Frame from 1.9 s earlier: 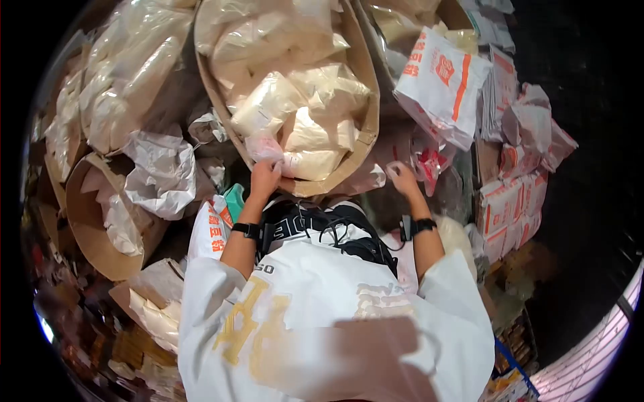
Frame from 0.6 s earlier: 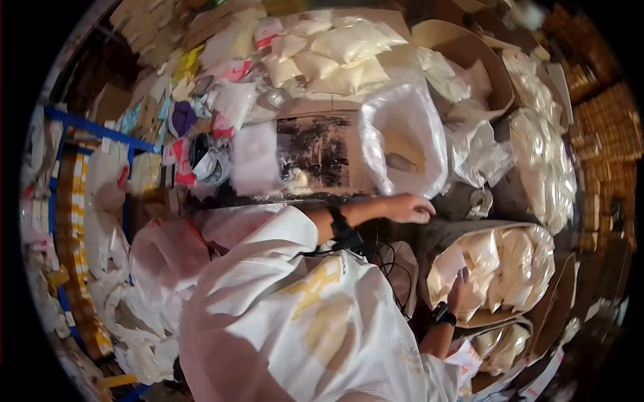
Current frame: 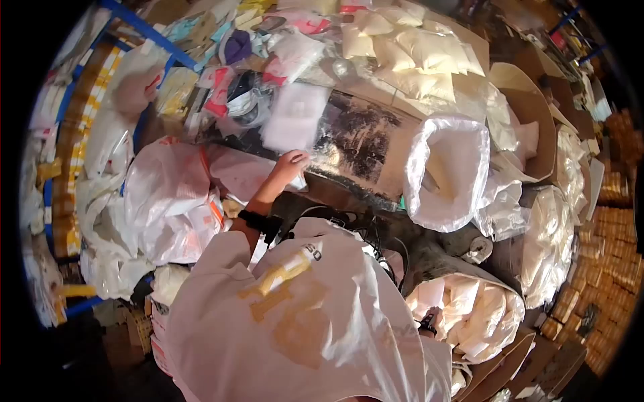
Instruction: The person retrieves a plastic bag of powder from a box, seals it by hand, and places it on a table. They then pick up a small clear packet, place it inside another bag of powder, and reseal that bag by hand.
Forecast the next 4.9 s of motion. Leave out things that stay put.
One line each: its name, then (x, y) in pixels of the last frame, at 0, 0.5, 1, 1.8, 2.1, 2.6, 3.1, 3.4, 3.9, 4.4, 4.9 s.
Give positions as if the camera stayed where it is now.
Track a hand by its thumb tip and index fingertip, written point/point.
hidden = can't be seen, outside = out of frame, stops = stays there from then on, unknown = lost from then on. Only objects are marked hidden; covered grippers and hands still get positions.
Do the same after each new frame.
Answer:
stack of pinkish clear zip bags: (431, 293) (433, 298) (438, 292) (447, 294) (445, 293) (442, 292) (447, 295) (444, 293) (465, 283) (246, 104) (232, 113)
left hand: (307, 160)/(309, 157) (302, 183)/(303, 177) (315, 187)/(315, 182) (321, 192)/(323, 189) (330, 189)/(332, 187) (327, 192)/(329, 188) (313, 193)/(313, 189) (313, 194)/(314, 193) (302, 182)/(305, 181) (253, 163)/(255, 161) (238, 167)/(240, 167)
right hand: (436, 307)/(435, 311) (435, 304)/(434, 305) (433, 300)/(431, 299) (445, 301)/(445, 298) (439, 297)/(438, 298) (438, 299)/(437, 301) (456, 299)/(448, 292) (446, 288)/(441, 292) (479, 298)/(479, 301) (303, 123)/(306, 124) (284, 112)/(282, 118)

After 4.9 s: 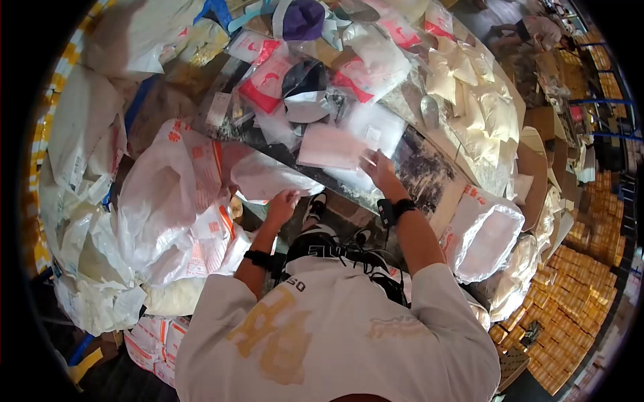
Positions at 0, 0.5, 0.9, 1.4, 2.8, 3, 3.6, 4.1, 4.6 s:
single clear zip bag: hidden hidden hidden (358, 172) (393, 181) (395, 178) (365, 171) (386, 156) (437, 170)
left hand: (296, 196)/(295, 193) (331, 188)/(326, 175) (353, 182)/(342, 166) (352, 183)/(339, 169) (385, 170)/(391, 167) (384, 171)/(392, 166) (364, 161)/(370, 161) (350, 146)/(356, 148) (317, 131)/(299, 130)
right hand: (373, 149)/(365, 150) (360, 174)/(359, 170) (362, 167)/(360, 171) (379, 172)/(378, 180) (410, 201)/(405, 203) (423, 191)/(401, 195) (389, 172)/(383, 172) (417, 161)/(415, 166) (449, 171)/(443, 175)

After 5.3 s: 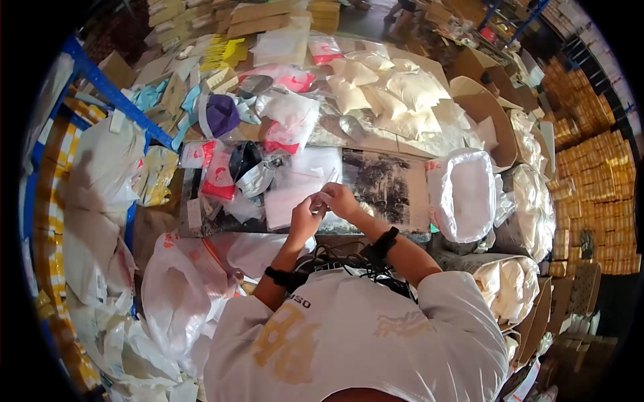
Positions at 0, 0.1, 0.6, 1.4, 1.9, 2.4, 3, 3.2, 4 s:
single clear zip bag: (322, 196) (319, 197) (324, 197) (348, 191) (351, 191) (352, 197) stops
left hand: (325, 205)/(321, 195) (319, 207)/(318, 199) (322, 208)/(324, 204) (340, 200)/(342, 195) (344, 195)/(347, 194) (349, 200)/(350, 196) (351, 205)/(351, 198) stops
right hand: (320, 195)/(322, 197) (317, 198)/(319, 200) (323, 201)/(323, 204) (349, 192)/(350, 195) (352, 188)/(352, 191) (352, 191)/(356, 192) (352, 194)/(355, 194) stops

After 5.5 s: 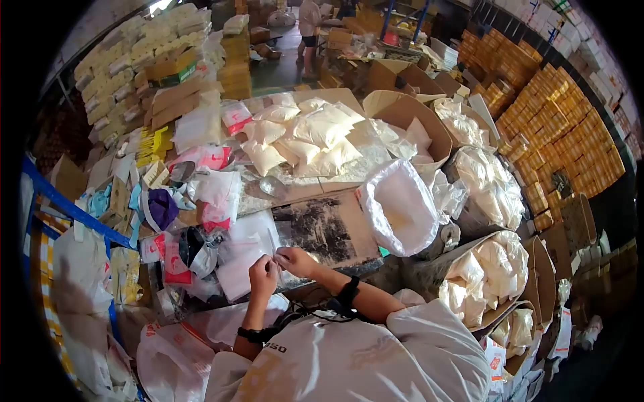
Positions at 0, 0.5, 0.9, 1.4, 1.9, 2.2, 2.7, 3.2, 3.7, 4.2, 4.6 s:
single clear zip bag: (274, 257) (240, 263) (242, 287) (239, 261) (231, 260) (236, 271) (238, 276) (234, 251) (249, 246) (348, 244) (451, 272)
plastic bag of cream powder: (324, 126) (324, 126) (324, 126) (324, 126) (324, 126) (318, 125) (315, 127) (314, 145) (322, 221) (386, 276) (438, 316)
left hand: (273, 261)/(271, 266) (227, 273)/(226, 279) (243, 290)/(238, 291) (225, 277)/(222, 275) (221, 278)/(217, 276) (228, 280)/(223, 279) (231, 287)/(226, 286) (225, 264)/(225, 263) (235, 239)/(240, 243) (343, 235)/(333, 236) (445, 274)/(447, 266)
right hand: (275, 258)/(280, 262) (260, 273)/(266, 273) (245, 284)/(251, 282) (260, 254)/(267, 253) (300, 153)/(307, 136) (306, 142)/(310, 118) (306, 130)/(313, 124) (320, 121)/(305, 127) (338, 202)/(315, 202) (420, 258)/(400, 247) (465, 304)/(457, 299)

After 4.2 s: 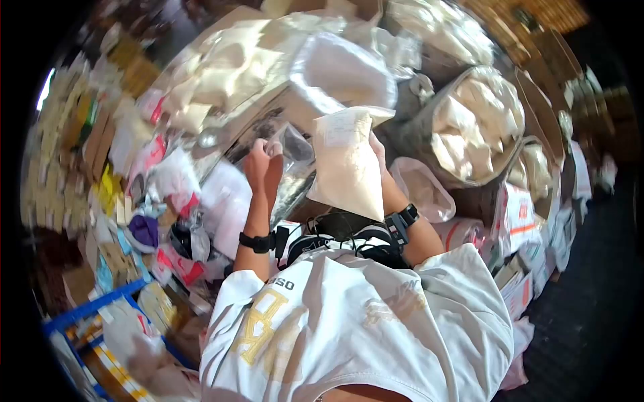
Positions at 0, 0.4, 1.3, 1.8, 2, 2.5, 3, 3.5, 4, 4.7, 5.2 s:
single clear zip bag: (290, 149) (429, 125) (458, 143) (475, 140) (475, 149) (471, 155) (458, 166) (458, 166) (449, 178) (446, 182) (446, 191)
plastic bag of cream powder: (348, 161) (444, 181) (482, 189) (467, 182) (465, 182) (467, 186) (458, 186) (458, 190) (448, 193) stops
left hand: (278, 142)/(271, 149) (423, 130)/(420, 119) (464, 159)/(462, 160) (475, 157)/(480, 165) (474, 160)/(479, 166) (471, 171)/(476, 178) (468, 172)/(471, 179) (462, 175)/(465, 180) (455, 176)/(459, 182) (450, 178)/(454, 182) (442, 180)/(446, 184)
right hand: (372, 124)/(340, 123) (460, 158)/(447, 155) (495, 182)/(493, 168) (486, 170)/(478, 163) (480, 168)/(477, 165) (486, 163)/(477, 164) (471, 170)/(466, 166) (473, 169)/(469, 168) (462, 177)/(460, 178) stops

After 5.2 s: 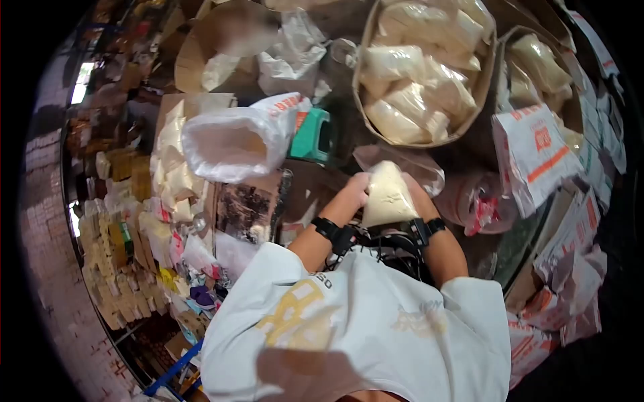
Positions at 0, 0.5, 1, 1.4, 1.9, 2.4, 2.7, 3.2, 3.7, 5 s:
single clear zip bag: (382, 191) (383, 190) (383, 186) (384, 190) (385, 192) (384, 192) (385, 190) (382, 188) (371, 178) (259, 232)
plastic bag of cream powder: (387, 196) (388, 191) (385, 184) (388, 188) (388, 190) (386, 191) (388, 188) (383, 186) (374, 176) (260, 233)
left hand: (379, 174)/(388, 175) (366, 176)/(369, 176) (369, 173)/(381, 170) (372, 172)/(386, 169) (374, 172)/(385, 171) (379, 172)/(388, 174) (379, 174)/(390, 174) (372, 177)/(380, 179) (366, 168)/(372, 170) (258, 239)/(254, 239)
right hand: (391, 170)/(383, 178) (396, 176)/(391, 180) (404, 162)/(406, 161) (403, 161)/(398, 163) (397, 171)/(393, 172) (400, 174)/(392, 174) (395, 176)/(388, 176) (392, 178)/(391, 177) (391, 170)/(394, 168) (265, 223)/(256, 220)

